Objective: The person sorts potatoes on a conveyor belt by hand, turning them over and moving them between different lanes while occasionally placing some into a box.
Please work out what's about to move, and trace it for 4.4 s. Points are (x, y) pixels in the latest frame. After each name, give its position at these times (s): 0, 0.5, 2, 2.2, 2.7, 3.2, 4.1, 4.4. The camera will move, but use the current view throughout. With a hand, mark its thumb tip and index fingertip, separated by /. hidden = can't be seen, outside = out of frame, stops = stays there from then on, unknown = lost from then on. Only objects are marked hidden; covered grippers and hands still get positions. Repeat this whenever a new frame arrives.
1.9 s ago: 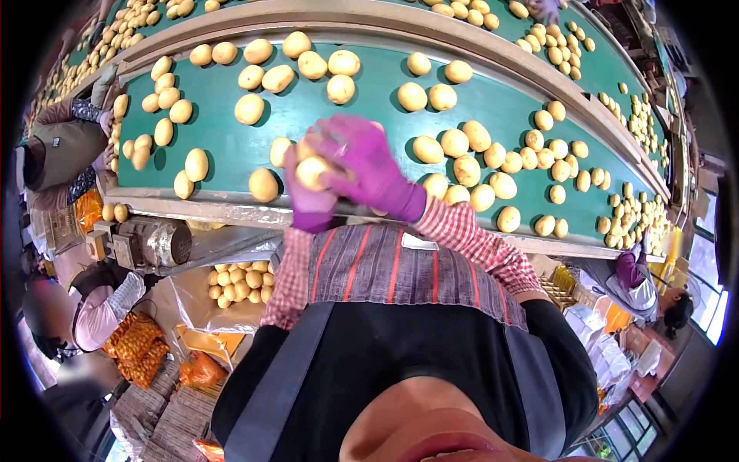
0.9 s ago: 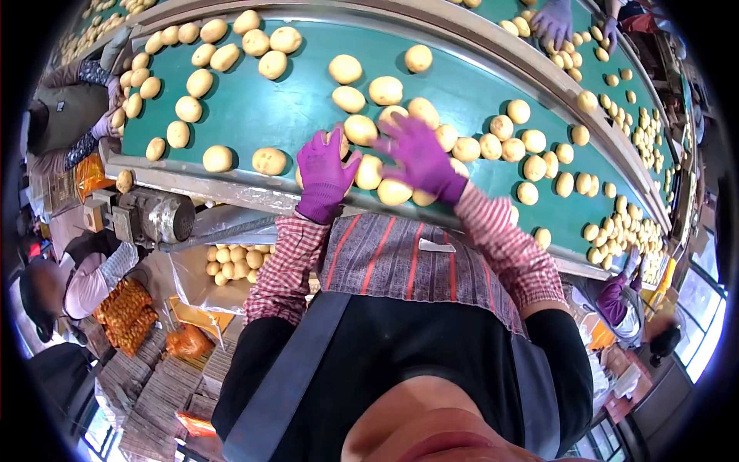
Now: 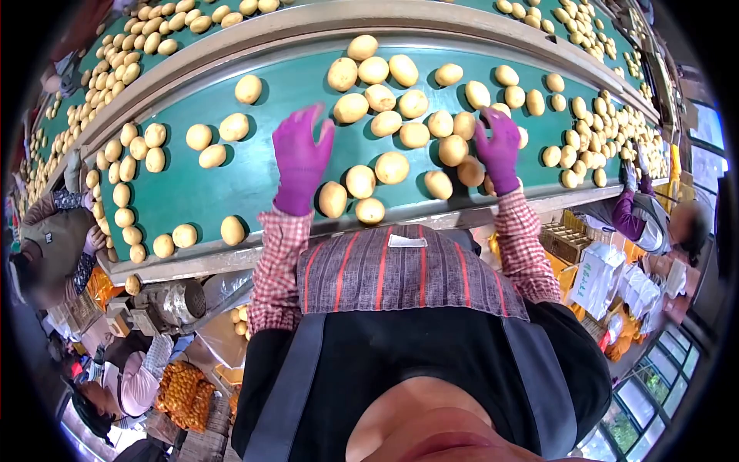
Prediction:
yellow potato: hidden hidden hidden hidden hidden hidden (583, 102) (628, 134)
left hand: (333, 123)/(322, 103) (399, 117)/(400, 85) (306, 391)/(303, 419) (407, 272)/(392, 281) (479, 134)/(467, 116) (441, 278)/(411, 296) (584, 109)/(584, 94) (633, 124)/(625, 123)
right hand: (475, 125)/(480, 109) (452, 162)/(447, 139) (511, 188)/(504, 172) (503, 214)/(493, 204) (591, 158)/(593, 143) (560, 187)/(558, 174) (639, 182)/(638, 177) (652, 195)/(652, 192)

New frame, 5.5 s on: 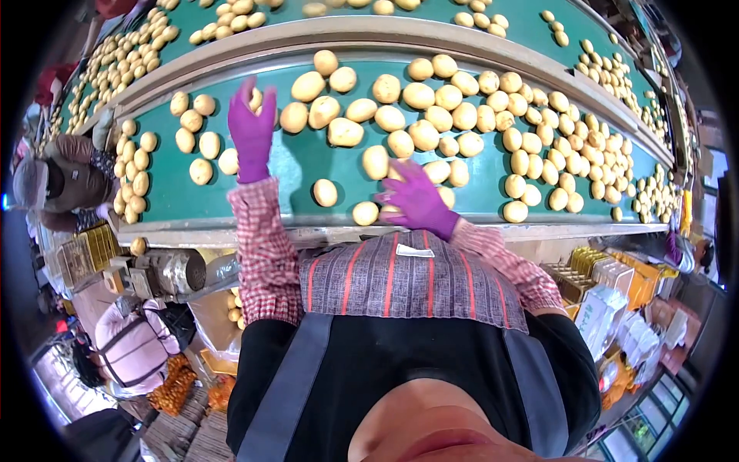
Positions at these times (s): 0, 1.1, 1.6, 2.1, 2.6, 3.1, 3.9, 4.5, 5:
yellow potato: (254, 102) (311, 269) hidden hidden hidden hidden hidden hidden hidden
left hand: (273, 92)/(253, 79) (321, 261)/(304, 255) (481, 193)/(469, 171) (462, 134)/(450, 115) (522, 158)/(525, 138) (559, 167)/(554, 155) (583, 210)/(572, 190) (627, 174)/(627, 165) (581, 119)/(570, 111)
right hand: (384, 218)/(379, 196) (520, 188)/(522, 177) (519, 192)/(516, 169) (566, 193)/(568, 175) (553, 148)/(558, 130) (576, 192)/(576, 178) (594, 194)/(594, 182) (635, 190)/(636, 188) (600, 177)/(602, 162)

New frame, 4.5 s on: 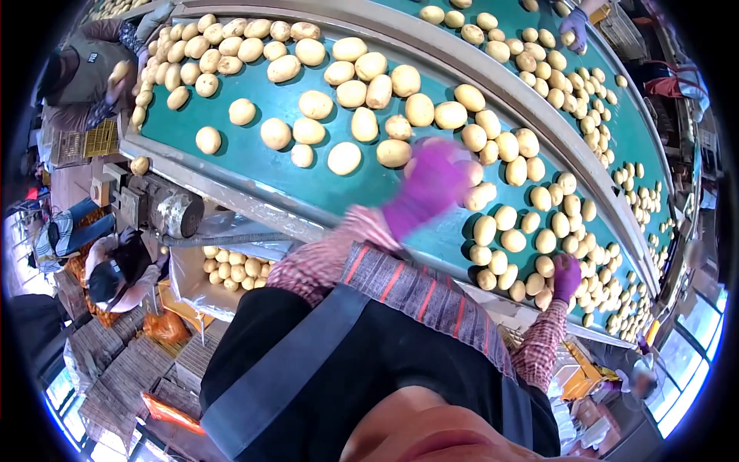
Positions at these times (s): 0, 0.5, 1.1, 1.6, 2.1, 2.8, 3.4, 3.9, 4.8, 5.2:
yellow potato: hidden (340, 57) (325, 268) hidden hidden hidden hidden hidden hidden hidden
yellow potato: hidden hidden hidden hidden hidden hidden hidden hidden (611, 325) (635, 329)
left hand: (478, 185)/(478, 162) (360, 55)/(338, 43) (305, 278)/(302, 229) (480, 255)/(477, 240) (402, 113)/(365, 118) (583, 256)/(585, 234) (601, 300)/(609, 282) (586, 300)/(589, 289) (618, 323)/(616, 311) (637, 331)/(639, 316)
right hand: (554, 256)/(558, 255) (403, 170)/(400, 137) (521, 236)/(531, 216) (533, 247)/(542, 229) (593, 285)/(603, 271) (602, 249)/(607, 236) (617, 289)/(623, 281) (628, 283)/(641, 269) (622, 310)/(629, 300) (631, 322)/(634, 314)

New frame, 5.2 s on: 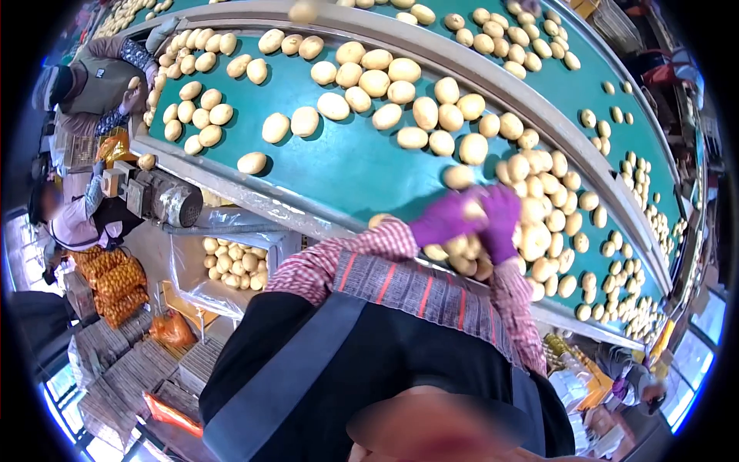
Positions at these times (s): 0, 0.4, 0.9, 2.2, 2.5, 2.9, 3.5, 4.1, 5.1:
yellow potato: hidden hidden hidden hidden hidden hidden (595, 246) (480, 374) hidden
left hand: (475, 212)/(469, 183) (354, 62)/(329, 54) (260, 202)/(225, 191) (480, 138)/(453, 107) (571, 273)/(570, 244) (600, 265)/(605, 244) (603, 245)/(595, 236) (492, 367)/(476, 361) (629, 306)/(636, 293)
right hand: (479, 210)/(478, 191) (568, 245)/(585, 233) (465, 240)/(468, 218) (558, 284)/(565, 265) (573, 291)/(574, 281) (603, 304)/(607, 294) (625, 254)/(636, 239) (619, 287)/(628, 273) (646, 304)/(653, 295)

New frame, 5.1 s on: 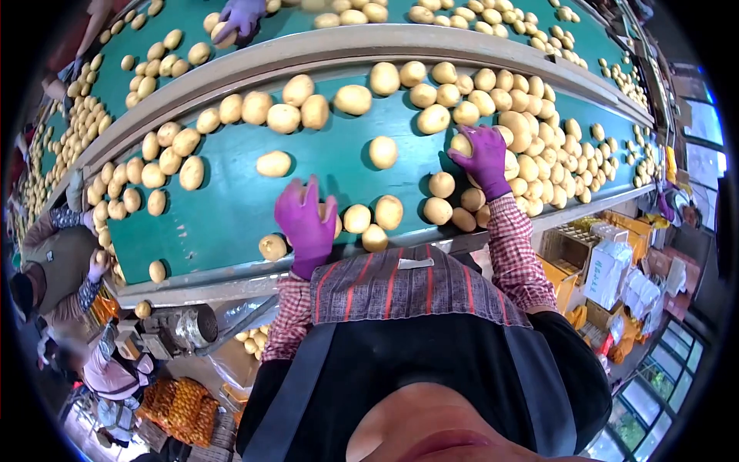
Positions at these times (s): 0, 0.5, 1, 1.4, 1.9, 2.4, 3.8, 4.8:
yellow potato: hidden (445, 107) (300, 364) hidden hidden hidden hidden hidden
left hand: (332, 198)/(314, 175) (459, 112)/(449, 98) (305, 355)/(288, 356) (485, 215)/(465, 204) (465, 129)/(443, 122) (444, 206)/(424, 185) (535, 191)/(523, 188) (572, 115)/(564, 107)
right hand: (450, 151)/(458, 127) (480, 183)/(478, 166) (474, 184)/(466, 166) (501, 207)/(496, 183) (542, 172)/(542, 152) (584, 148)/(585, 138) (581, 166)/(579, 153) (604, 140)/(598, 128)

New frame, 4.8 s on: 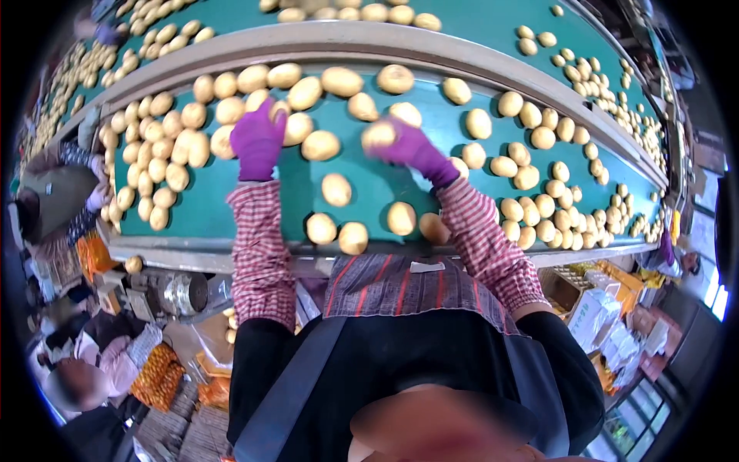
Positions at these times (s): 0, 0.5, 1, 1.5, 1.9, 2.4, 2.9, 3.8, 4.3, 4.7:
yellow potato: (277, 112) (391, 40) hidden hidden hidden hidden hidden hidden hidden hidden
yellow potato: hidden hidden (470, 139) (267, 458) hidden hidden hidden hidden hidden hidden
yellow potato: hidden hidden hidden hidden hidden (452, 126) (382, 97) hidden hidden hidden
left hand: (285, 110)/(272, 103) (383, 67)/(370, 59) (479, 161)/(474, 137) (257, 444)/outside (352, 316)/(334, 320) (542, 247)/(537, 235) (393, 95)/(376, 74) (572, 266)/(572, 256) (616, 247)/(617, 236) (624, 237)/(629, 220)
right hand: (375, 144)/(373, 122) (460, 180)/(458, 169) (513, 195)/(513, 181) (475, 227)/(466, 220) (466, 261)/(456, 244) (570, 238)/(567, 232) (615, 204)/(622, 193) (607, 248)/(619, 229) (639, 229)/(650, 221) (631, 246)/(637, 235)

